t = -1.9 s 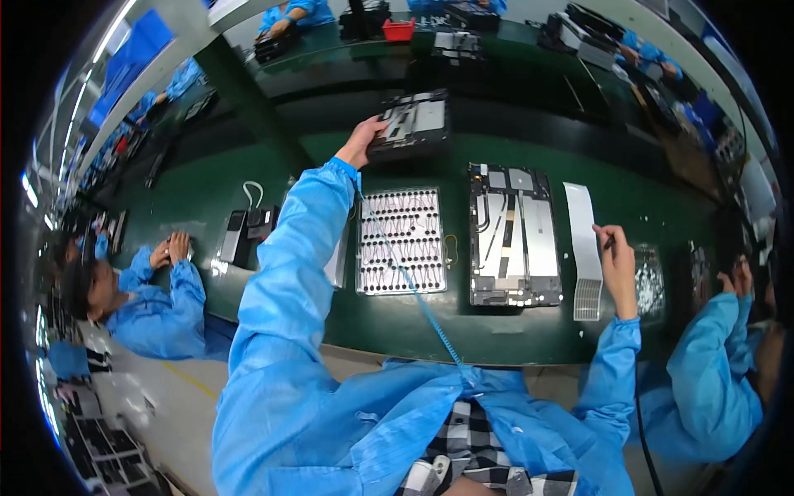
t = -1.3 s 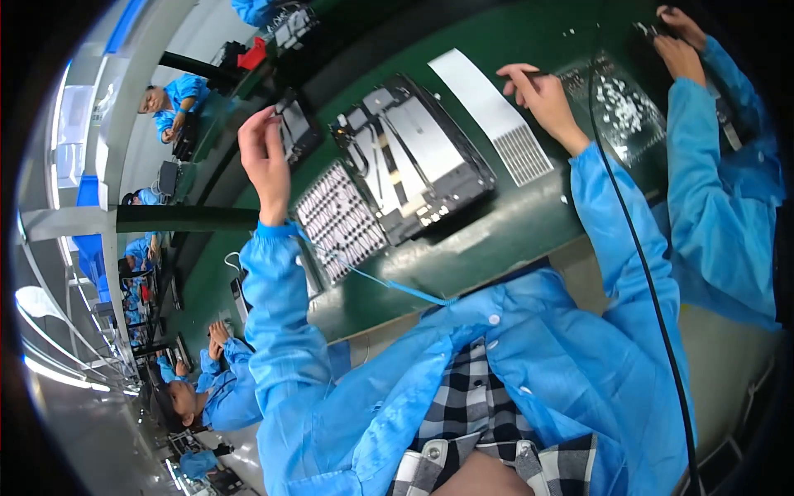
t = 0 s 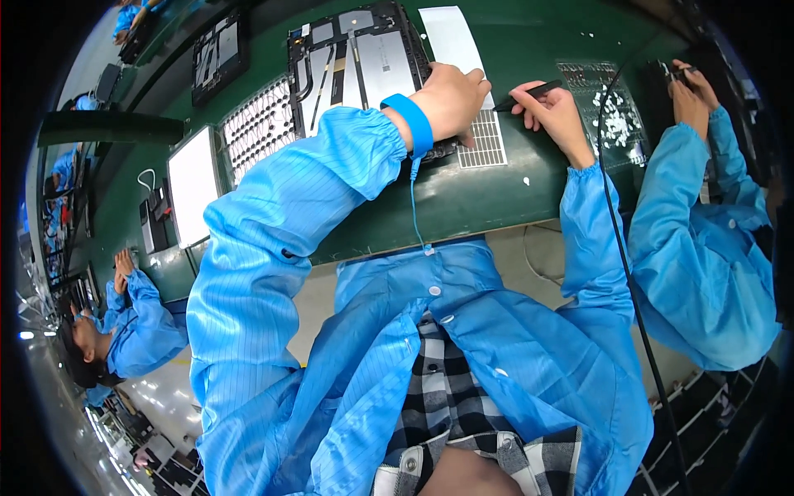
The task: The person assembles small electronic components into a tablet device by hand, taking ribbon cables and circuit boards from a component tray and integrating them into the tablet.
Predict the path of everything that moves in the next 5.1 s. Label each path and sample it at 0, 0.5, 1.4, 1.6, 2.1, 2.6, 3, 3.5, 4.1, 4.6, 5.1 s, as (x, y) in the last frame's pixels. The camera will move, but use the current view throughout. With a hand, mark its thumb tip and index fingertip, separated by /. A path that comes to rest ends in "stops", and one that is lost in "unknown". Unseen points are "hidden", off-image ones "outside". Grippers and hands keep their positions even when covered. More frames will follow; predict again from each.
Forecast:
black tweezers: (525, 95) (547, 23) outside outside (527, 97) (522, 97) (523, 97) (524, 97) (524, 96) (528, 97) (520, 55)
left hand: (462, 138)/(470, 88) (456, 110)/(444, 78) (311, 57)/(311, 41) (312, 50)/(317, 42) (475, 145)/(475, 130) (469, 148)/(477, 134) (471, 147)/(477, 134) (470, 141)/(478, 133) stops
right hand: (514, 93)/(511, 92) (536, 9)/(516, 13) (329, 3)/(342, 8) outside (518, 90)/(515, 91) (509, 92)/(506, 95) (512, 92)/(508, 93) (513, 92)/(510, 92) (516, 92)/(511, 91) (518, 92)/(514, 91) (512, 46)/(497, 50)

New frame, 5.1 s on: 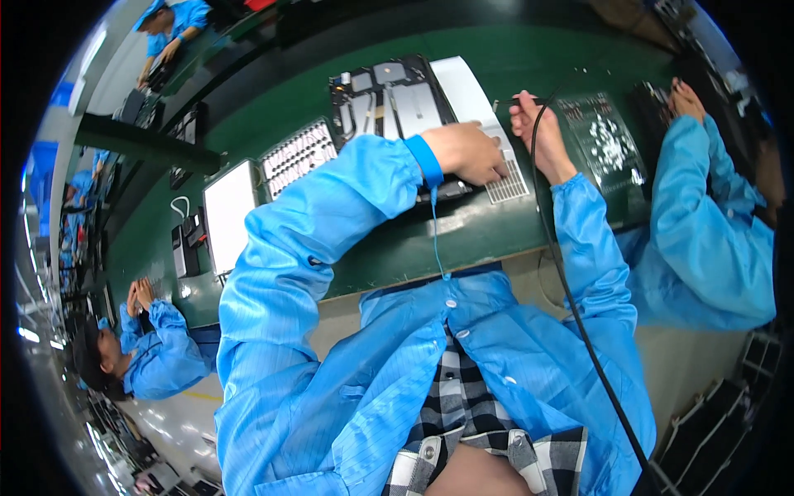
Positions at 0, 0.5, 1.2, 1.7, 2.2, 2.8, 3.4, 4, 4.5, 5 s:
black tweezers: (528, 100) (495, 52) (685, 317) (751, 198) (658, 49) (627, 194) (682, 283) (732, 224) (442, 39) (441, 49)
white sheet of gray stickers: (480, 119) (453, 77) (536, 142) (499, 130) stops
left hand: (492, 176)/(502, 172) (459, 151)/(458, 143) (505, 125)/(525, 122) (519, 169)/(539, 153) (359, 243)/(380, 224) outside (595, 238)/(625, 239) (542, 234)/(575, 219) (358, 93)/(366, 82) (384, 80)/(393, 70)
right hand: (521, 93)/(509, 98) (498, 41)/(480, 47) (682, 297)/(692, 277) (762, 224)/(748, 189) (661, 47)/(640, 35) (617, 185)/(613, 168) (685, 294)/(687, 264) (752, 285)/(742, 202) (431, 34)/(431, 45) (427, 42)/(430, 54)

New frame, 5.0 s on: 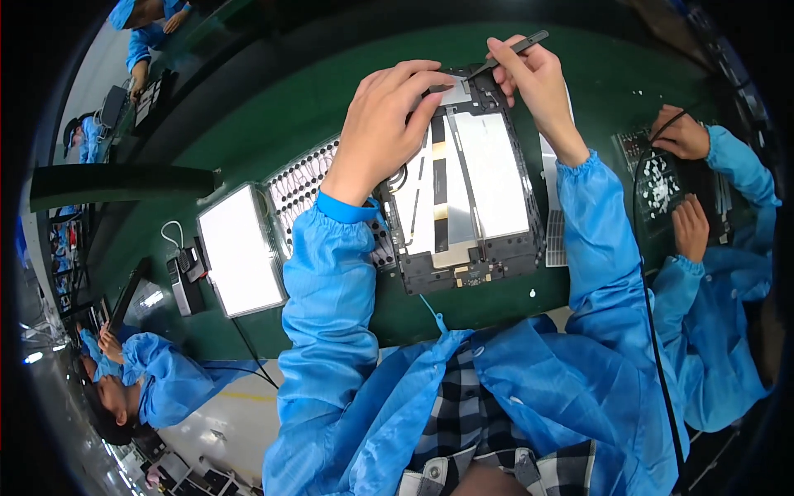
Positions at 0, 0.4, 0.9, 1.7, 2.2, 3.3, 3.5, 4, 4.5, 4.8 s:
black tweezers: (506, 56) (504, 54) (560, 64) (436, 291) (364, 216) (369, 214) (369, 201) (440, 200) (543, 62) (495, 62)
small black wired component: hidden hidden hidden (346, 195) (331, 218) (350, 227) (353, 221) (391, 201) (494, 62) (461, 82)
left hand: (436, 93)/(447, 80) (447, 103)/(462, 92) (428, 109)/(443, 90) (354, 203)/(353, 196) (325, 206)/(319, 193) (351, 233)/(340, 227) (347, 225)/(339, 219) (395, 210)/(390, 190) (490, 72)/(487, 57) (463, 83)/(455, 72)
right hand: (491, 44)/(490, 59) (486, 49)/(487, 58) (554, 62)/(541, 48) (399, 285)/(387, 276) (341, 217)/(330, 203) (339, 226)/(344, 219) (341, 208)/(344, 201) (398, 208)/(405, 185) (515, 58)/(506, 44) (473, 71)/(483, 48)

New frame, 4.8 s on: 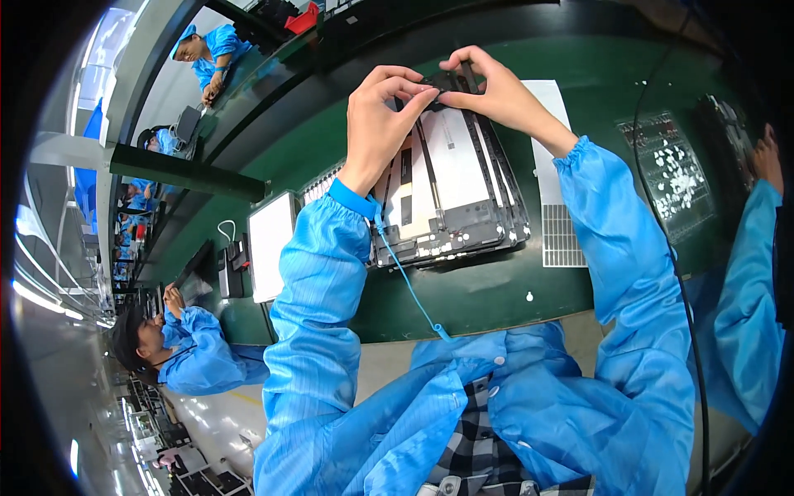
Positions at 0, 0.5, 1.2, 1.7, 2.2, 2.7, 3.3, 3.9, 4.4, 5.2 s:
open black tablet assembly: (439, 167) (439, 167) (439, 167) (439, 167) (404, 132) (323, 103) (316, 108) stops
black tweezers: (468, 73) (466, 74) (457, 75) (511, 79) (502, 137) (522, 133) (588, 173) (586, 162) (443, 53) (435, 76)
left hand: (432, 93)/(426, 85) (445, 102)/(437, 100) (436, 103)/(433, 99) (413, 109)/(393, 82) (357, 156)/(347, 127) (329, 102)/(318, 98) (539, 232)/(546, 219) (544, 224)/(548, 217) (391, 104)/(395, 88) (395, 130)/(407, 119)
right hand: (449, 84)/(456, 63) (446, 88)/(448, 67) (441, 96)/(437, 64) (474, 100)/(492, 68) (477, 143)/(499, 107) (548, 150)/(535, 132) (575, 172)/(571, 168) (580, 159)/(575, 157) (428, 56)/(432, 61) (417, 79)/(427, 82)

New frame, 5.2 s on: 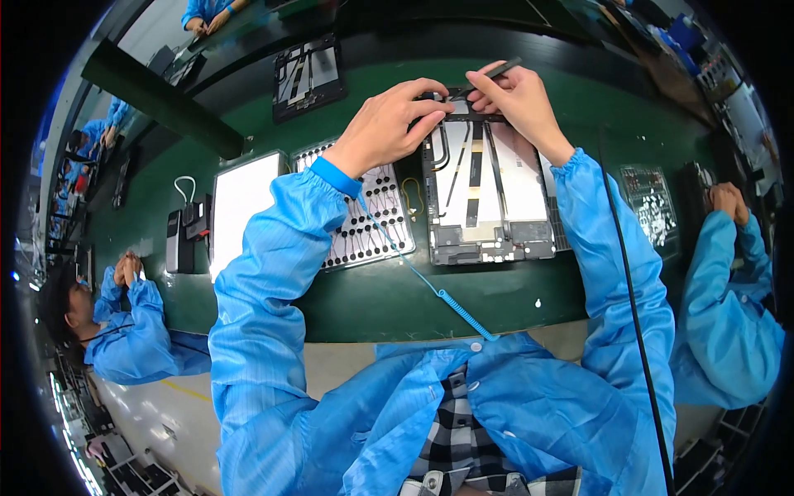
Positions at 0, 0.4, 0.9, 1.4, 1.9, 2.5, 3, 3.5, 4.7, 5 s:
black tweezers: (489, 77) (606, 161) (585, 182) (581, 189) (581, 105) (530, 84) (528, 78) (556, 92) (764, 301) (765, 299)
left hand: (437, 114)/(450, 107) (538, 162)/(543, 153) (550, 211)/(535, 206) (543, 219)/(535, 215) (540, 182)/(538, 177) (478, 109)/(482, 101) (478, 116)/(492, 105) (467, 118)/(483, 105) (352, 185)/(359, 179) (362, 191)/(369, 186)
right hand: (474, 73)/(474, 79) (593, 152)/(583, 149) (578, 180)/(572, 178) (573, 187)/(568, 188) (586, 103)/(570, 102) (520, 75)/(516, 83) (514, 74)/(514, 80) (539, 88)/(533, 86) (761, 307)/(766, 298) (763, 311)/(768, 303)

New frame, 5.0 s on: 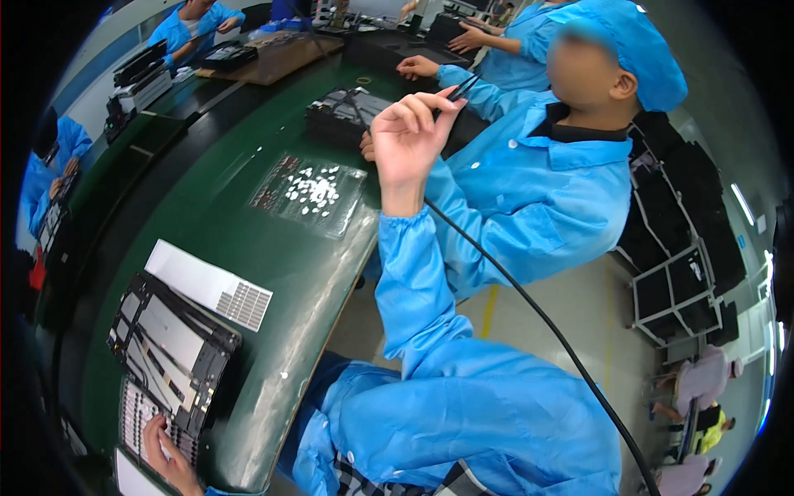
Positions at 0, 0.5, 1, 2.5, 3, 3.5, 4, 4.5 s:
black tweezers: (455, 93) (303, 186) (240, 232) (114, 274) (244, 126) (217, 224) (217, 239) (219, 221)
left hand: (158, 425)/(159, 417) (162, 426)/(164, 419) (236, 324)/(236, 304) (221, 372)/(216, 354) (205, 370)/(205, 359) (191, 307)/(194, 296) (211, 289)/(216, 280) (207, 290)/(216, 277)
right hand: (469, 101)/(461, 89) (321, 183)/(303, 183) (232, 241)/(230, 245) (107, 286)/(115, 286) (250, 121)/(243, 132) (210, 225)/(214, 233) (209, 244)/(213, 246) (212, 231)/(209, 231)

